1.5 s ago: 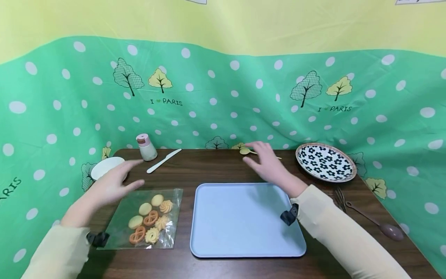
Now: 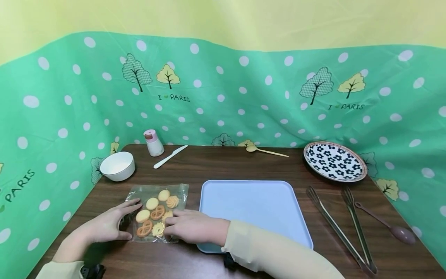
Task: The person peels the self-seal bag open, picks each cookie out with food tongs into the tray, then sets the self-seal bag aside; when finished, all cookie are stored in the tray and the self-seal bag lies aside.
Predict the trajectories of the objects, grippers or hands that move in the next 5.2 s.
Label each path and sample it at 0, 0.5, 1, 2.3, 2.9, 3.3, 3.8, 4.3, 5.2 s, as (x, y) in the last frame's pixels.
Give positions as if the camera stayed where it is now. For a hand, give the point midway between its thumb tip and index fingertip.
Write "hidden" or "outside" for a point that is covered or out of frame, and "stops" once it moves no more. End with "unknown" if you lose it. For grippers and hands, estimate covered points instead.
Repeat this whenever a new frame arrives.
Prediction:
right hand: (175, 238) (176, 240) (174, 233) (183, 216) (182, 213) (196, 213) (185, 200) (190, 199) (189, 190)

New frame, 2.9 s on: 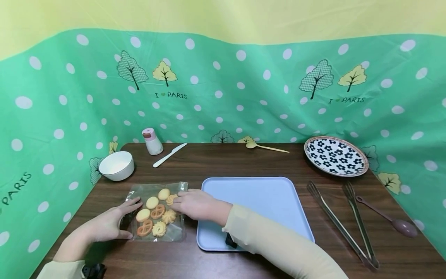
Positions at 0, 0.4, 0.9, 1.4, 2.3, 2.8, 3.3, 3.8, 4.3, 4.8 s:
left hand: (144, 221) (144, 221) (144, 221) (144, 221) (144, 221) (144, 221) (144, 220) (145, 208) (144, 209) (140, 208)
right hand: (182, 212) (196, 212) (184, 199) (189, 198) (188, 189) (200, 191) (200, 214) stops

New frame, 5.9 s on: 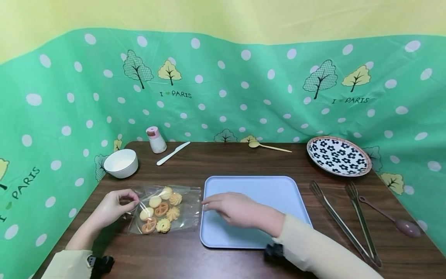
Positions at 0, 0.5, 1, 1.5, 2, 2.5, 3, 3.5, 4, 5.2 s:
metal food tongs: (351, 222) (351, 222) (350, 220) (338, 201) (274, 195) (223, 206) (206, 206) (203, 208) (210, 202) (225, 195)
golden ridged flower cookie: (173, 214) (173, 214) (173, 214) (173, 214) (173, 214) (173, 214) (173, 214) (172, 212) (180, 209) (196, 196)
right hand: (218, 210) (324, 195) (362, 220) (353, 208) (292, 202) (238, 208) (221, 207) (217, 207) (224, 204) (240, 196)

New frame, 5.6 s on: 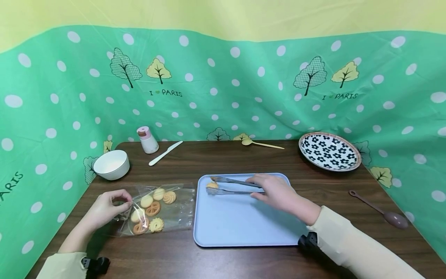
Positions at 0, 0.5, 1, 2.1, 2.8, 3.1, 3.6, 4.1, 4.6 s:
metal food tongs: (240, 187) (233, 187) (206, 198) (201, 200) (219, 196) (242, 190) (265, 191) (240, 192) (206, 201)
orange swirl cookie: (169, 197) (169, 197) (169, 197) (174, 202) (190, 195) (213, 185) (236, 184) stops
right hand: (254, 190) (248, 190) (219, 199) (212, 201) (233, 198) (257, 193) (279, 194) (255, 195) (218, 201)

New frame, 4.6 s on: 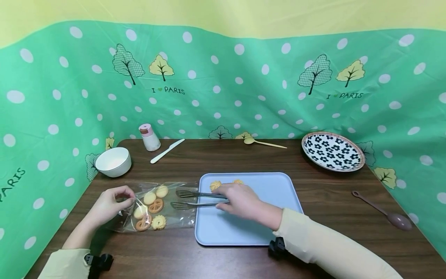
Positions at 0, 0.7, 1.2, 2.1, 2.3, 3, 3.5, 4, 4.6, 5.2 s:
metal food tongs: (208, 200) (188, 200) (195, 200) (212, 194) (231, 193) (287, 189) (282, 188) (230, 200) (200, 203) (197, 199)
brown pretzel-shaped cookie: (155, 205) (155, 205) (169, 204) (184, 196) (203, 191) (263, 181) (259, 185) stops
pale yellow scalloped cookie: (159, 222) (159, 222) (159, 222) (159, 222) (159, 222) (159, 222) (159, 222) (159, 222) (159, 222) (165, 213)
right hand: (220, 201) (197, 201) (207, 201) (226, 197) (247, 196) (306, 196) (299, 195) (246, 202) (215, 204) (211, 201)

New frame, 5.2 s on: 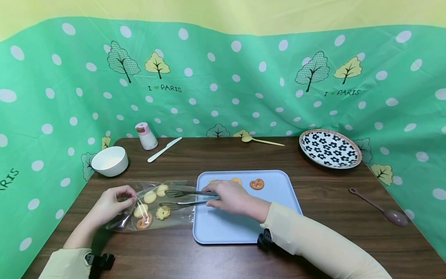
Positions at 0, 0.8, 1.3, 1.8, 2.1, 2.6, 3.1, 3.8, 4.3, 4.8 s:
metal food tongs: (195, 198) (195, 203) (220, 192) (271, 184) (298, 186) (304, 189) (265, 188) (202, 194) (189, 192) (188, 193)
pale yellow scalloped cookie: (163, 212) (167, 210) (191, 194) (241, 179) (268, 175) (274, 181) stops
right hand: (209, 200) (208, 202) (236, 193) (288, 188) (314, 190) (321, 194) (281, 191) (214, 195) (203, 193) (202, 192)

